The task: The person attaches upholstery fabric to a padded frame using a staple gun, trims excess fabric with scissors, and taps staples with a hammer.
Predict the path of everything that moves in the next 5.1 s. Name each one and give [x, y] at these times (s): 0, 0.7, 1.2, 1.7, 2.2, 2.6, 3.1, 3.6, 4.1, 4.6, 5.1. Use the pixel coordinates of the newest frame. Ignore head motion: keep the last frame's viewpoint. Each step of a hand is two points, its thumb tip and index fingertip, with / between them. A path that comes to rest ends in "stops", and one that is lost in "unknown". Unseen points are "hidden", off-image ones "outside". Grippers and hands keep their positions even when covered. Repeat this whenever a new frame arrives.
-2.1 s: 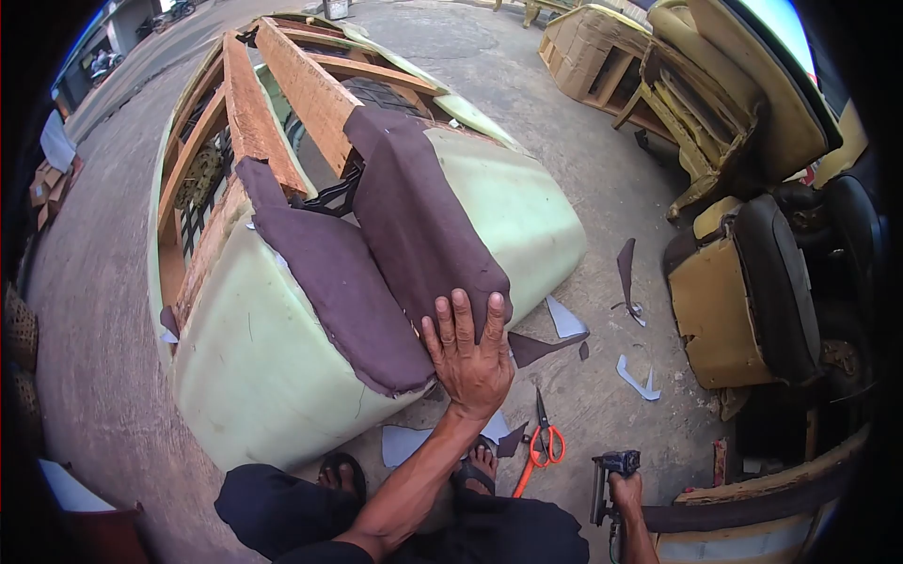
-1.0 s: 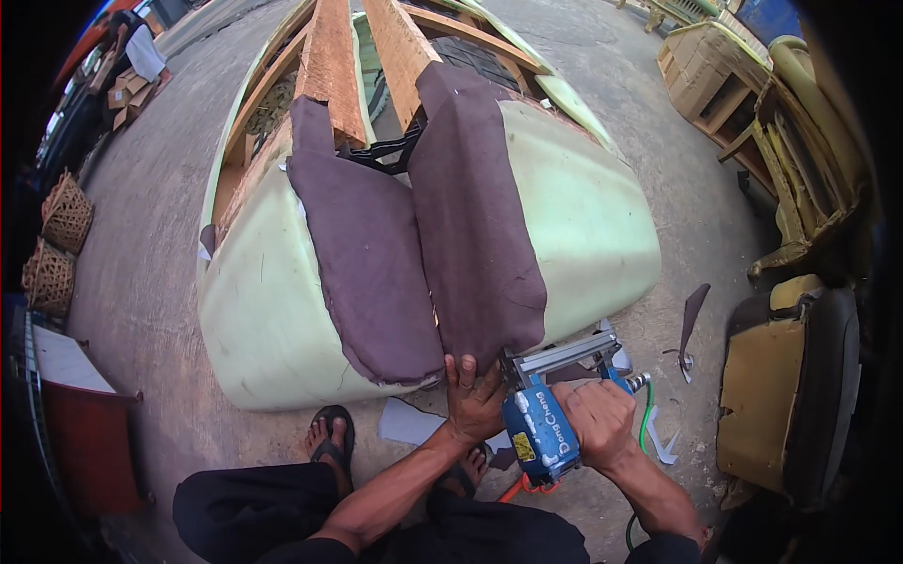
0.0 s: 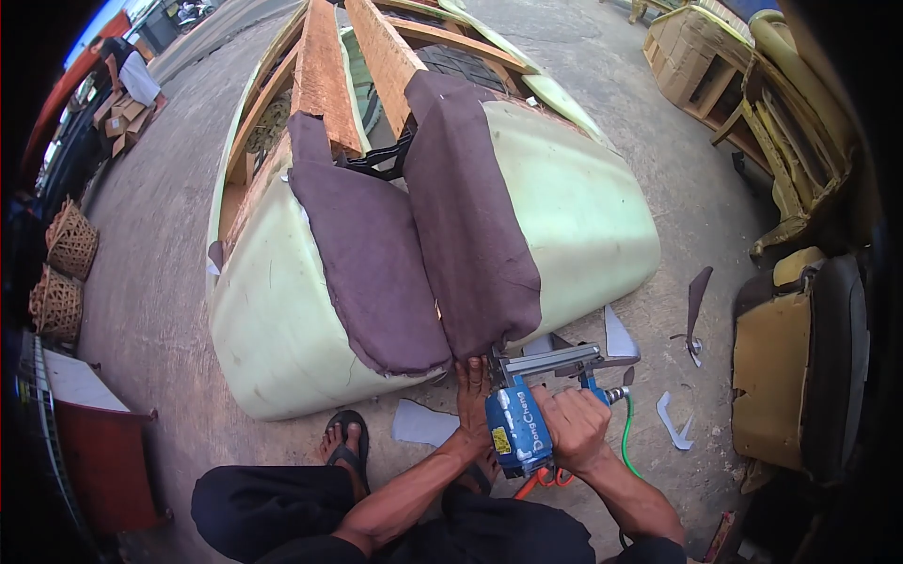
blue pneumatic staple gun: [529, 409] [510, 418] [506, 419] [495, 421] [491, 418] [486, 413] [484, 409] [574, 409] [604, 116] [499, 65] [488, 56]
left hand: [517, 393]/[509, 360] [496, 381]/[499, 363] [479, 384]/[483, 371] [464, 374]/[483, 371] [457, 363]/[483, 363] [457, 367]/[483, 365] [452, 367]/[477, 369] [510, 415]/[502, 412] [453, 163]/[418, 157] [498, 163]/[467, 120] [498, 164]/[474, 119]
right hand: [540, 410]/[534, 384] [520, 421]/[522, 396] [511, 425]/[517, 402] [498, 430]/[507, 399] [496, 425]/[505, 400] [492, 421]/[498, 395] [491, 412]/[497, 392] [562, 421]/[586, 387] [615, 144]/[610, 121] [509, 84]/[492, 68] [510, 74]/[490, 65]

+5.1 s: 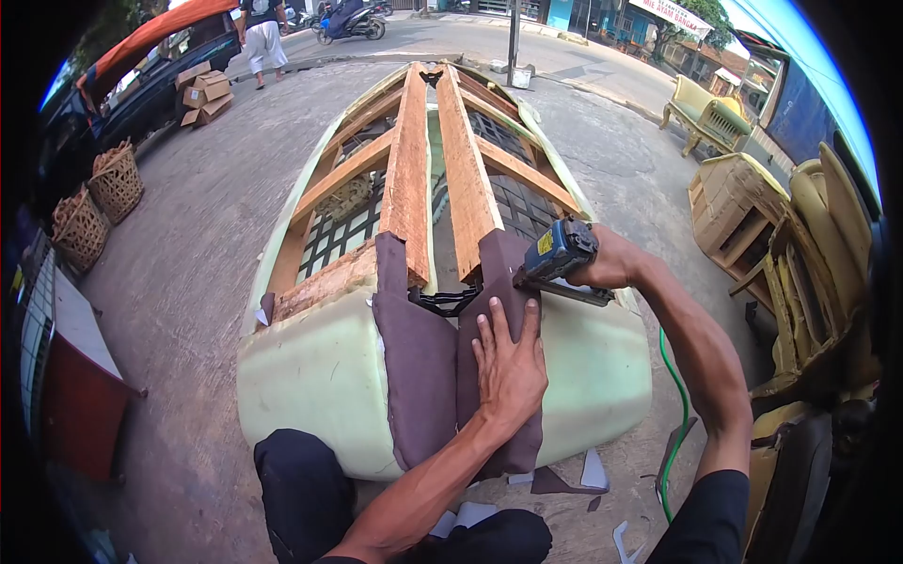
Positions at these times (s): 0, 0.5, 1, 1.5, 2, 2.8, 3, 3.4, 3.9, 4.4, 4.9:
blue pneumatic staple gun: [559, 257] [565, 258] [568, 278] [574, 298] [577, 312] [575, 342] [575, 344] [575, 367] [576, 389] [576, 407] [575, 428]
left hand: [537, 344]/[531, 302] [537, 344]/[532, 302] [537, 343]/[536, 306] [536, 351]/[537, 331] [541, 361]/[545, 348] [546, 389]/[552, 374] [544, 406]/[551, 385] [542, 418]/[547, 397] [538, 434]/[543, 416] [530, 446]/[543, 429] [529, 456]/[538, 442]
right hand: [570, 281]/[557, 263] [576, 282]/[564, 264] [580, 300]/[565, 277] [583, 322]/[565, 293] [578, 339]/[562, 304] [579, 372]/[564, 350] [579, 373]/[567, 353] [584, 396]/[573, 379] [581, 417]/[574, 400] [584, 435]/[577, 418] [583, 453]/[583, 439]

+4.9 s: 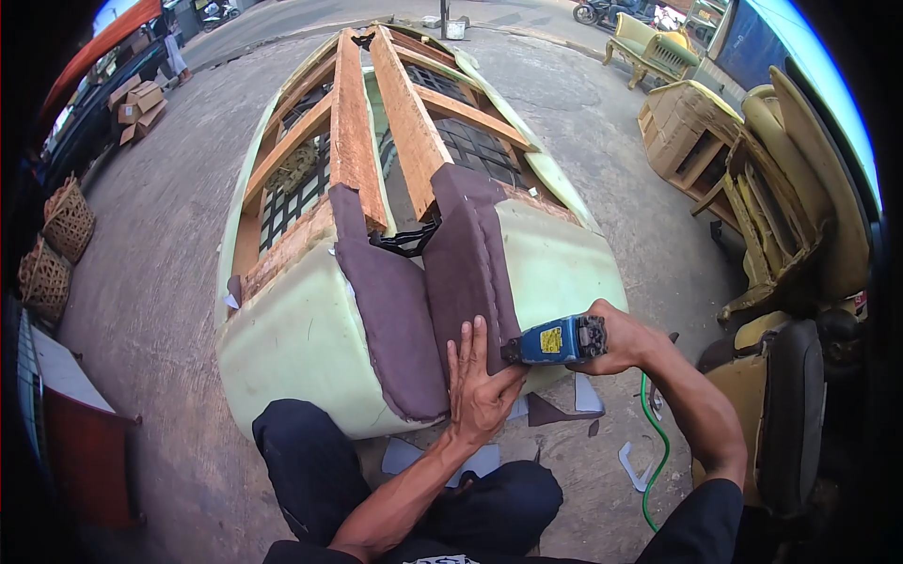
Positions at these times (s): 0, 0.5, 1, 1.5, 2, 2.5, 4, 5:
blue pneumatic staple gun: [559, 341] [558, 373] [559, 394] [558, 421] [550, 424] [546, 435] [568, 535] outside
orange-handled scissors: hidden hidden [538, 470] [538, 470] [538, 470] [538, 470] [538, 470] [487, 422]
left hand: [519, 380]/[525, 364] [518, 389]/[521, 372] [512, 403]/[521, 388] [513, 404]/[514, 389] [515, 404]/[515, 380] [520, 405]/[524, 377] [514, 387]/[543, 380] [510, 390]/[519, 387]
right hand: [572, 365]/[569, 351] [574, 385]/[570, 367] [576, 401]/[565, 375] [561, 421]/[560, 390] [551, 428]/[552, 399] [547, 443]/[547, 411] [549, 527]/[578, 518] [471, 418]/[510, 419]

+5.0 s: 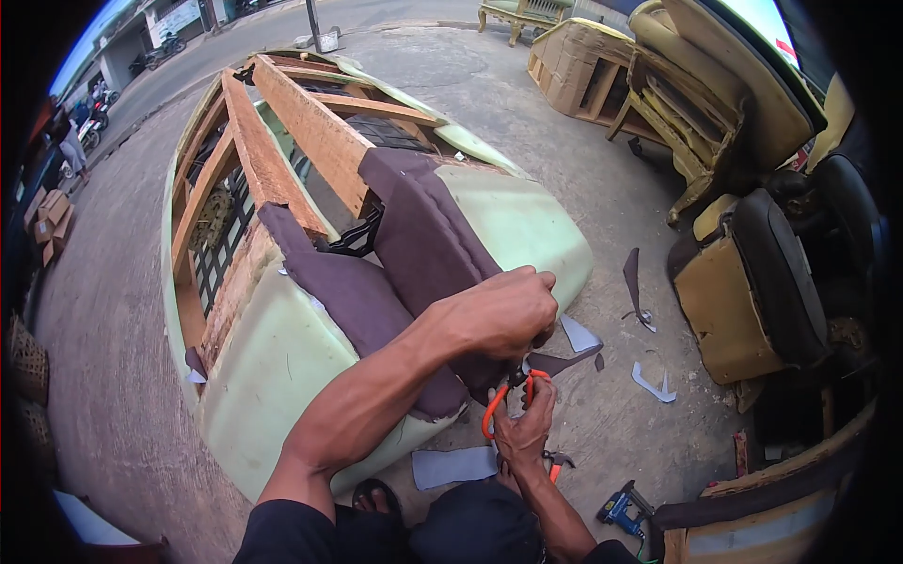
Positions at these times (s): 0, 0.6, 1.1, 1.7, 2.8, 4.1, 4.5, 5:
orange-handled scissors: [514, 388] [512, 350] [510, 319] hidden [460, 248] [640, 327] [574, 297] [556, 281]
long purple fabric strip: hidden [532, 304] [535, 274] [530, 260] [531, 227] [542, 268] stops
left hand: [524, 344]/[531, 338] [557, 353]/[551, 343] [570, 348]/[567, 335] [569, 315]/[567, 302] [584, 325]/[585, 301] [614, 417]/[620, 417] [506, 371]/[525, 364] [511, 366]/[520, 362]
right hand: [490, 395]/[530, 379] [526, 397]/[538, 375] [527, 370]/[543, 343] [519, 361]/[542, 326] [453, 251]/[497, 245] [649, 351]/[635, 336] [598, 304]/[603, 284] [575, 288]/[600, 258]

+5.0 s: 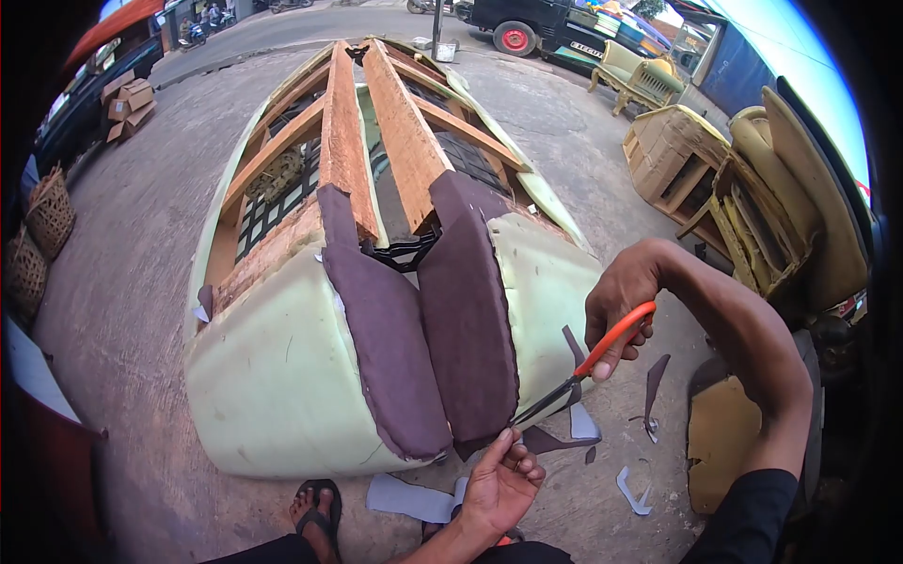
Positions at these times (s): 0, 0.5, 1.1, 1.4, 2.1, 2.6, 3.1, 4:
orange-handled scissors: [581, 372] [555, 383] [554, 399] [549, 418] [534, 428] [543, 439] [530, 436] [533, 447]
left hand: [504, 434]/[515, 434] [505, 436]/[516, 435] [502, 438]/[514, 438] [507, 445]/[518, 445] [511, 469]/[519, 473] [502, 489]/[510, 493] [499, 492]/[502, 499] [488, 504]/[490, 509]
right hand: [597, 385]/[632, 361] [565, 397]/[610, 369] [565, 421]/[611, 386] [553, 444]/[602, 412] [534, 452]/[590, 417] [543, 463]/[594, 429] [529, 458]/[595, 422] [531, 469]/[592, 437]

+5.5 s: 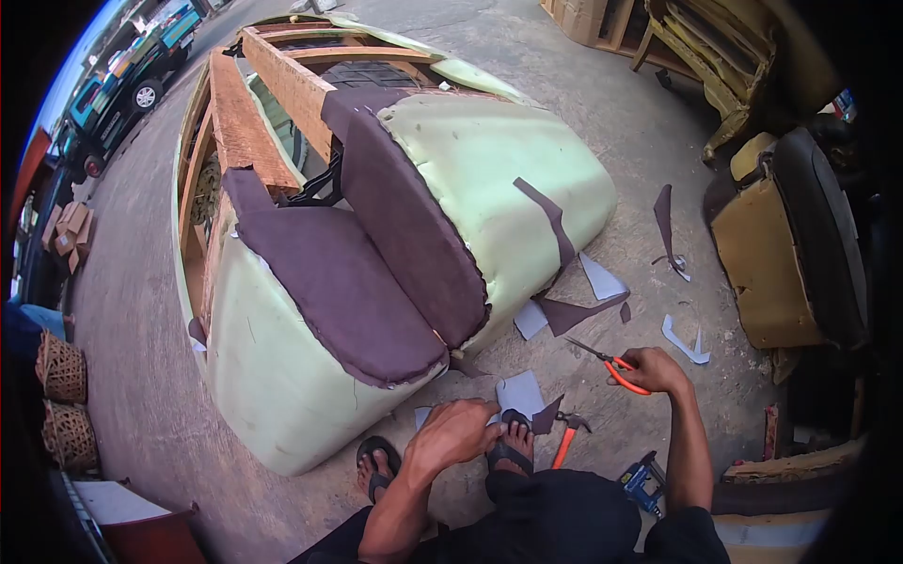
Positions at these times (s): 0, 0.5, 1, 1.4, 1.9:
orange-handled scissors: [612, 362] [644, 376] stops
long purple fabric strip: [550, 214] [550, 214] [546, 306] [635, 262] [719, 230]
pale triangular fabric scrap: [601, 279] [601, 279] [601, 279] [617, 268] [723, 269]
purple triangular fabric scrap: [567, 313] [567, 313] [567, 313] [602, 267] [727, 246]
long pale rectangular fabric scrap: [423, 417] [423, 417] [423, 417] [538, 382] [563, 329]
pale square fabric scrap: [519, 393] [519, 393] [519, 393] [571, 370] [524, 256]
left hand: [498, 421]/[488, 414] [557, 399]/[549, 387] [503, 426]/[500, 407] [525, 381]/[533, 371] [541, 342]/[547, 325]
right hand: [608, 388]/[625, 376] [578, 329]/[594, 301] [554, 306]/[566, 290] [634, 278]/[629, 265] [598, 395]/[608, 375]

